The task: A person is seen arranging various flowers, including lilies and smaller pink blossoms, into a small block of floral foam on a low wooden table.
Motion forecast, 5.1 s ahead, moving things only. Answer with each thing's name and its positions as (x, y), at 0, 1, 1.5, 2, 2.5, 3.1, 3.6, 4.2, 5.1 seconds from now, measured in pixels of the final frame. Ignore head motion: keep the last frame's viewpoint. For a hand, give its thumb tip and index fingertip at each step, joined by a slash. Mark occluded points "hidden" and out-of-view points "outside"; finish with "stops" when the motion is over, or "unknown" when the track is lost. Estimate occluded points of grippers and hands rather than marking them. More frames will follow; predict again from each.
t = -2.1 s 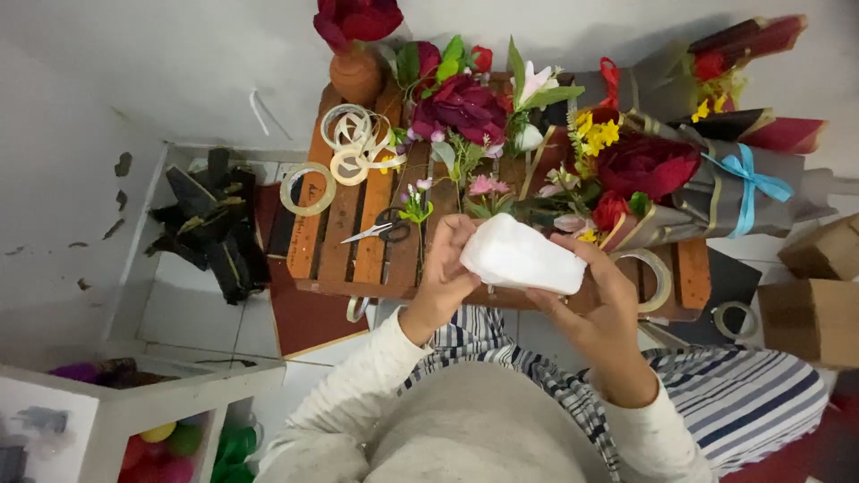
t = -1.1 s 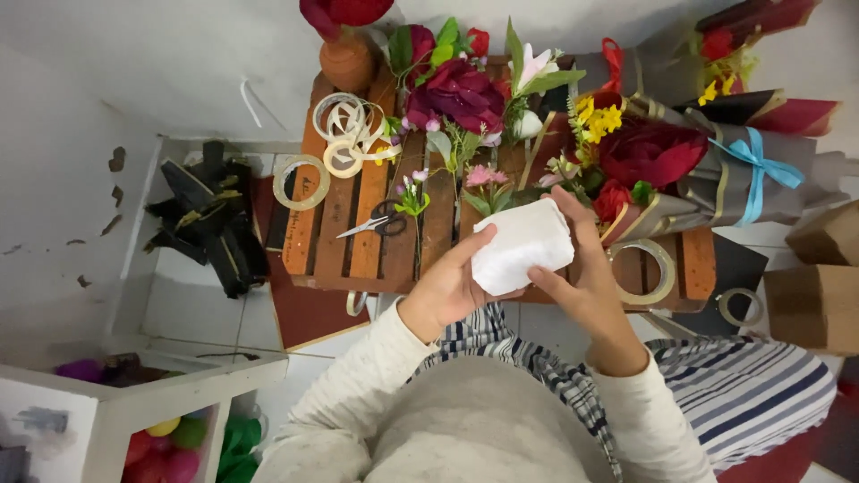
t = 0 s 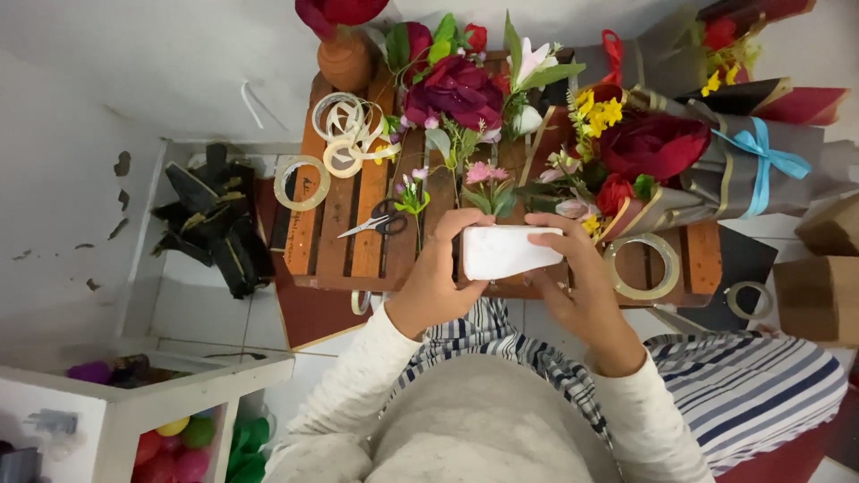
white foam block: (510, 251) (490, 233) stops
pink lily stem with green leaves: (532, 62) (532, 62) (532, 62) (532, 62) (532, 62) (532, 62) (535, 62) (547, 7) (578, 327)
left hand: (492, 262)/(483, 211) (474, 251)/(470, 186) (487, 246)/(488, 232) (489, 245)/(488, 216) (480, 248)/(483, 216) (468, 174)/(476, 163) (512, 105)/(516, 95) (519, 59)/(513, 60) (547, 304)/(561, 313)
right hand: (524, 267)/(526, 235) (504, 257)/(513, 203) (506, 248)/(495, 231) (512, 237)/(496, 215) (514, 242)/(502, 212) (536, 225)/(527, 200) (544, 229)/(537, 206) (568, 235)/(560, 212) (574, 305)/(581, 294)

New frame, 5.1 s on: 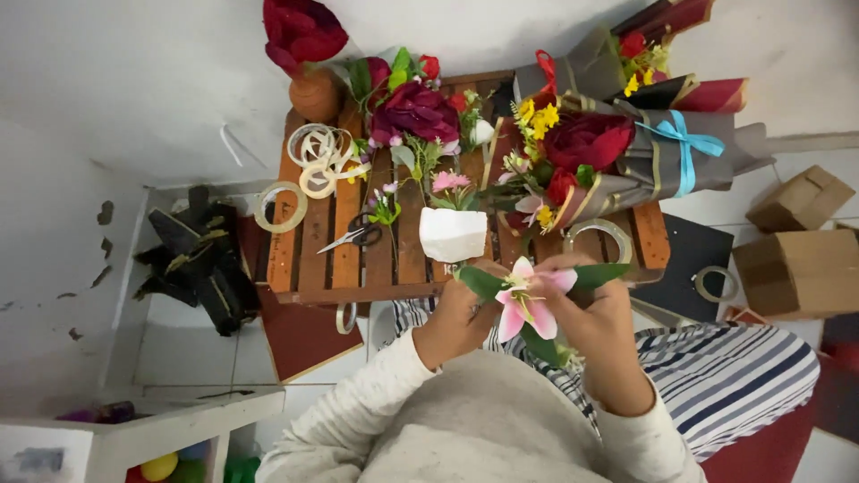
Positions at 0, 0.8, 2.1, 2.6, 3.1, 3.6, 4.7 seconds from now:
left hand: (503, 286)/(516, 292) (514, 302)/(543, 294) (511, 277)/(523, 275) (508, 282)/(520, 290) (504, 317)/(534, 303) (507, 290)/(521, 288) (491, 311)/(515, 293)
right hand: (528, 286)/(533, 276) (551, 302)/(533, 283) (521, 297)/(534, 278) (551, 257)/(555, 293) (521, 294)/(525, 277) (537, 251)/(544, 295) (526, 279)/(525, 287)

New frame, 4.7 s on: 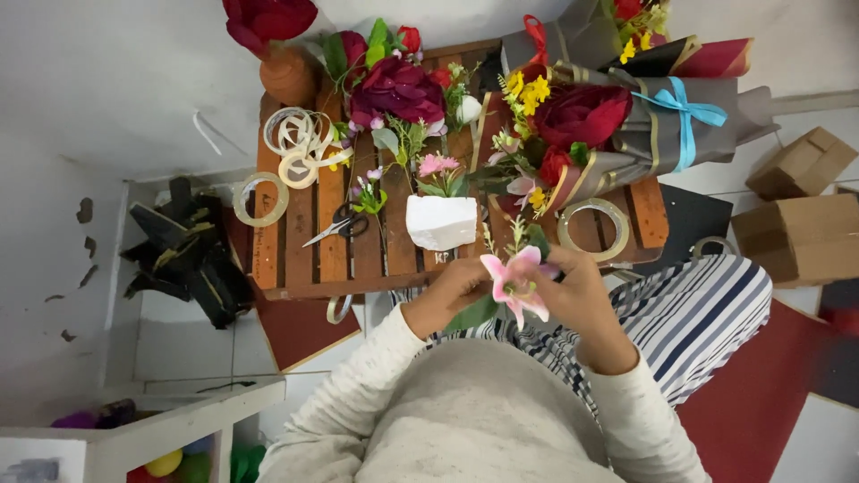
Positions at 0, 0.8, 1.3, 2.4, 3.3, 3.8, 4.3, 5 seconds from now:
pink lily stem with green leaves: (515, 284) (510, 274) (511, 268) (524, 269) (498, 257) (497, 259) (505, 258) (503, 255)
left hand: (486, 301)/(510, 282) (498, 263)/(499, 264) (468, 240)/(490, 261) (491, 256)/(494, 249) (477, 251)/(489, 262) (465, 243)/(481, 257) (513, 296)/(503, 246) (499, 269)/(506, 244)
right hand: (521, 269)/(520, 276) (528, 246)/(540, 277) (564, 244)/(545, 259) (550, 251)/(537, 263) (542, 243)/(534, 255) (537, 255)/(526, 271) (537, 262)/(535, 259) (526, 256)/(539, 257)

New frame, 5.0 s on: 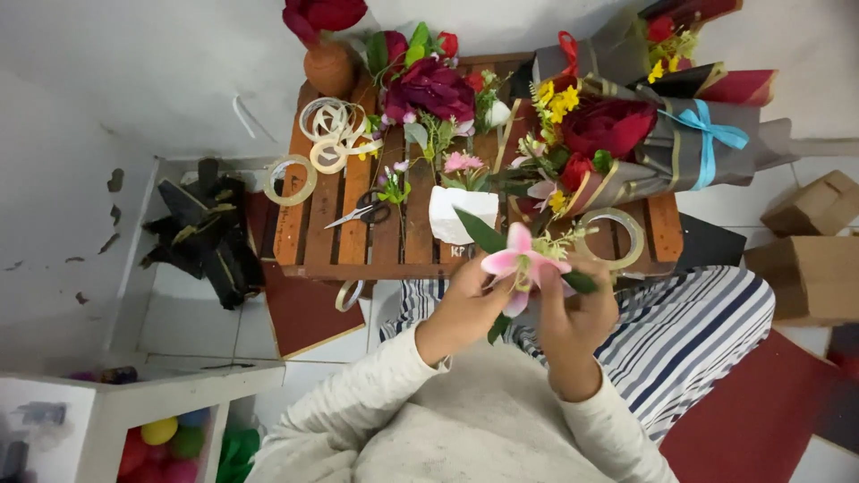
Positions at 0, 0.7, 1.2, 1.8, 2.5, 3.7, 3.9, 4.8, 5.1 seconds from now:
pink lily stem with green leaves: (522, 264) (523, 260) (516, 263) (524, 275) (515, 274) (511, 292) (515, 306) (521, 274) (526, 275)
left hand: (517, 278)/(524, 255) (510, 271)/(510, 276) (488, 252)/(496, 257) (497, 250)/(510, 263) (522, 262)/(507, 271) (513, 271)/(505, 281) (527, 285)/(504, 300) (521, 256)/(516, 254) (522, 257)/(515, 252)
right hand: (547, 265)/(558, 269) (554, 260)/(581, 233) (541, 277)/(532, 264) (536, 258)/(537, 260) (543, 243)/(545, 241) (521, 273)/(518, 253) (537, 251)/(536, 280) (535, 298)/(547, 265) (550, 293)/(559, 277)

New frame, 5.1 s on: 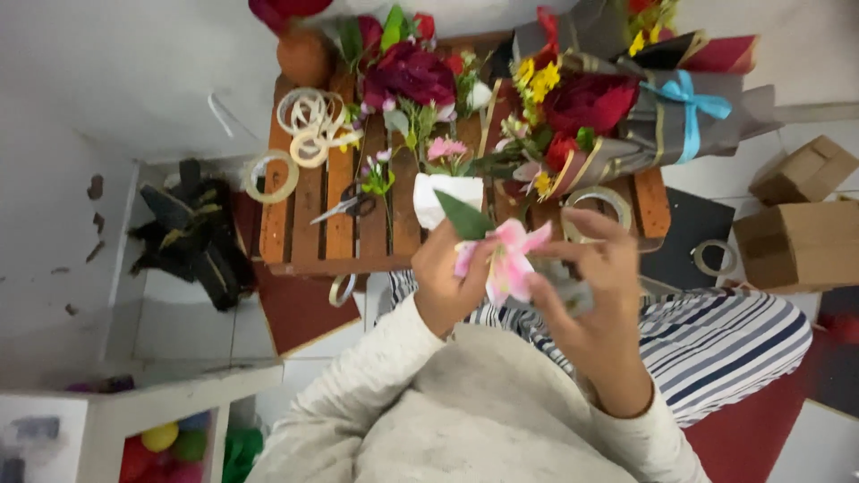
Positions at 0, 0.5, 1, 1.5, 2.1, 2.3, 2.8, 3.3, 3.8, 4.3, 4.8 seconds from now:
pink lily stem with green leaves: (505, 255) (504, 260) (546, 255) (535, 250) (520, 252) (537, 246) (570, 229) (542, 225) (457, 179) (502, 224) (527, 240)
left hand: (500, 237)/(493, 232) (484, 236)/(486, 236) (482, 238)/(495, 226) (522, 259)/(531, 237) (486, 234)/(507, 242) (494, 239)/(499, 236) (453, 231)/(461, 228) (509, 252)/(519, 259) (461, 225)/(478, 224) (468, 237)/(488, 238) (490, 247)/(506, 245)
right hand: (528, 271)/(538, 254) (511, 278)/(525, 285) (552, 260)/(550, 265) (536, 244)/(544, 261) (545, 225)/(544, 251) (567, 228)/(564, 245) (578, 231)/(579, 225) (571, 232)/(555, 221) (473, 281)/(468, 282) (544, 260)/(549, 240) (523, 285)/(524, 258)

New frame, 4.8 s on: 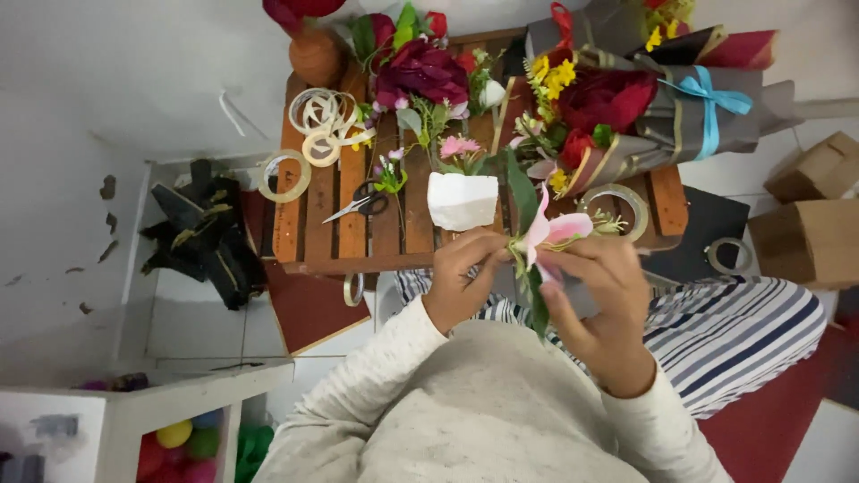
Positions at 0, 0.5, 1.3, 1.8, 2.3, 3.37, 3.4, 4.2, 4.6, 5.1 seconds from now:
left hand: (505, 245)/(521, 242) (525, 272)/(540, 255) (501, 274)/(515, 255) (509, 268)/(513, 251) (514, 270)/(516, 248) (504, 261)/(508, 237) (501, 260)/(505, 234) (522, 251)/(535, 253) (527, 254)/(525, 273) (536, 259)/(551, 254)
right hand: (540, 284)/(541, 256) (548, 261)/(545, 257) (544, 305)/(550, 307) (533, 278)/(521, 280) (555, 286)/(575, 249) (537, 291)/(547, 264) (534, 290)/(541, 263) (573, 260)/(555, 277) (543, 253)/(544, 250) (562, 264)/(544, 269)

